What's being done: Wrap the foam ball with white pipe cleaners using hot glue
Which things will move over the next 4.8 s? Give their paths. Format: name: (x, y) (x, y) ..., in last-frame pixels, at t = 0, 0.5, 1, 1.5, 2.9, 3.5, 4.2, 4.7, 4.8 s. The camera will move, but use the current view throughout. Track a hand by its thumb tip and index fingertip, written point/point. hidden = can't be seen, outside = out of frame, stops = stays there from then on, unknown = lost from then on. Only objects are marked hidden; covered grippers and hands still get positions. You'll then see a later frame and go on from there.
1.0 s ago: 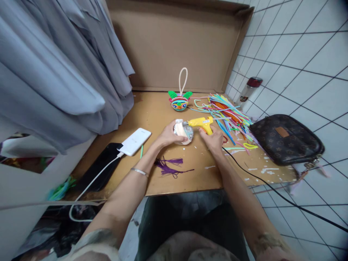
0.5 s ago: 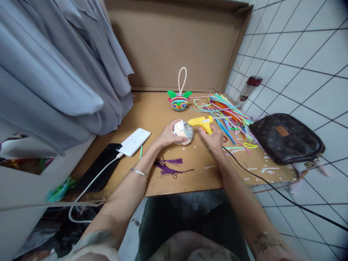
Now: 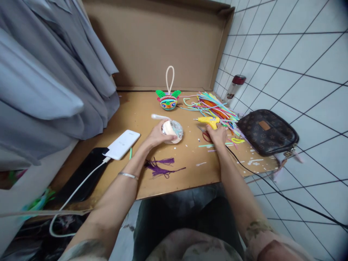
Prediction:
yellow hot glue gun: (209, 121) (207, 123) (207, 126) stops
white pipe cleaner: (160, 117) (162, 121) (166, 123) (178, 119) (197, 148) stops
right hand: (206, 125)/(210, 127) (205, 127)/(210, 128) (206, 128)/(211, 130) (187, 126)/(188, 115) (178, 131)/(174, 132) stops

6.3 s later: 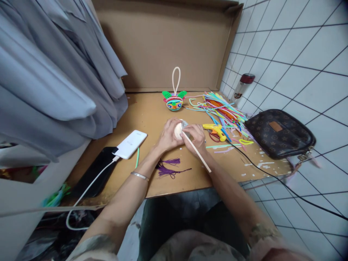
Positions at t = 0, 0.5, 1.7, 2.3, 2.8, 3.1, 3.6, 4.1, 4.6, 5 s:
foam ball partly wrapped in white: (181, 131) (173, 127) (176, 127) (178, 128) (180, 129) stops
yellow hot glue gun: (215, 129) (211, 126) (199, 114) (199, 119) stops
white pipe cleaner: (196, 151) (153, 125) (151, 121) (161, 124) (160, 132) (160, 131) (170, 139) (165, 133) (163, 131) (166, 136)
left hand: (184, 138)/(183, 123) (179, 131)/(170, 119) (181, 132)/(174, 119) (184, 131)/(177, 120) (185, 135)/(178, 120) (185, 135)/(180, 120) stops
right hand: (181, 133)/(180, 133) (208, 126)/(212, 125) (199, 123)/(201, 121) (199, 126)/(201, 124) stops

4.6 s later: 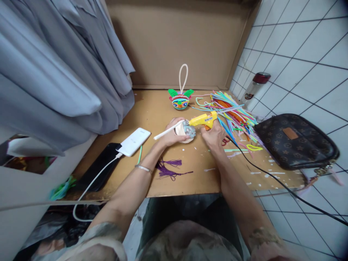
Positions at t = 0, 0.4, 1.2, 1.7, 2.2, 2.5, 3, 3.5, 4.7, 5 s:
white pipe cleaner: (166, 131) (169, 136) (170, 135) (171, 136) (171, 137) (173, 138) (167, 135) (167, 134) (169, 135) (171, 136)

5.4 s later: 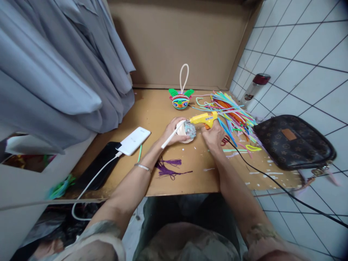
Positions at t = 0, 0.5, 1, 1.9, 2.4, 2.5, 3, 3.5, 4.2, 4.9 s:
yellow hot glue gun: (204, 118) (204, 119) (205, 120) (208, 117) (212, 126) stops
white pipe cleaner: (170, 137) (171, 139) (173, 137) (170, 135) (170, 133) (169, 133) (180, 151) (212, 136) (205, 141) (204, 140)
right hand: (205, 127)/(208, 124) (204, 128)/(208, 124) (205, 128)/(208, 125) (207, 126)/(210, 122) (210, 129)/(218, 127) (210, 129)/(218, 127) (182, 134)/(180, 129) (192, 128)/(189, 130) (189, 132)/(187, 134) (189, 133)/(186, 135)

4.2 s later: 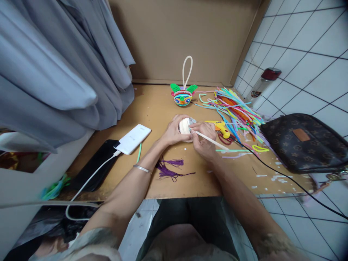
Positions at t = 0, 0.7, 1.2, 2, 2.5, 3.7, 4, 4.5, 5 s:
yellow hot glue gun: (220, 127) (220, 127) (220, 127) (220, 127) (220, 127) (220, 127) (216, 124) (217, 121) (219, 107)
white pipe cleaner: (210, 141) (209, 140) (209, 140) (208, 143) (208, 143) (168, 124) (165, 117) (163, 115) (164, 117)
left hand: (191, 136)/(189, 120) (191, 136)/(190, 119) (192, 136)/(189, 117) (193, 135)/(191, 121) (194, 139)/(193, 119) (190, 132)/(183, 115) (189, 131)/(182, 115) (189, 130)/(182, 114) (190, 130)/(185, 117)
right hand: (193, 130)/(191, 133) (193, 132)/(190, 134) (192, 131)/(190, 134) (193, 131)/(191, 133) (194, 129)/(192, 131) (211, 123)/(211, 117) (215, 127)/(224, 127) (216, 127)/(223, 126) (208, 121)/(216, 121)

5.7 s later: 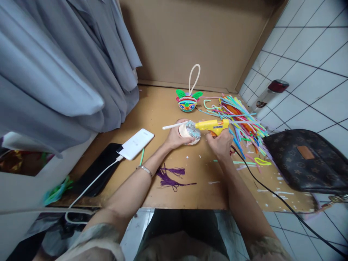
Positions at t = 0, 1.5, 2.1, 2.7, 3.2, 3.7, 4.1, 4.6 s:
right hand: (210, 133)/(215, 128) (207, 133)/(211, 130) (207, 133)/(211, 130) (208, 134)/(212, 131) (207, 133)/(211, 130) (202, 133)/(207, 130) (208, 133)/(210, 129) (210, 132)/(212, 130)

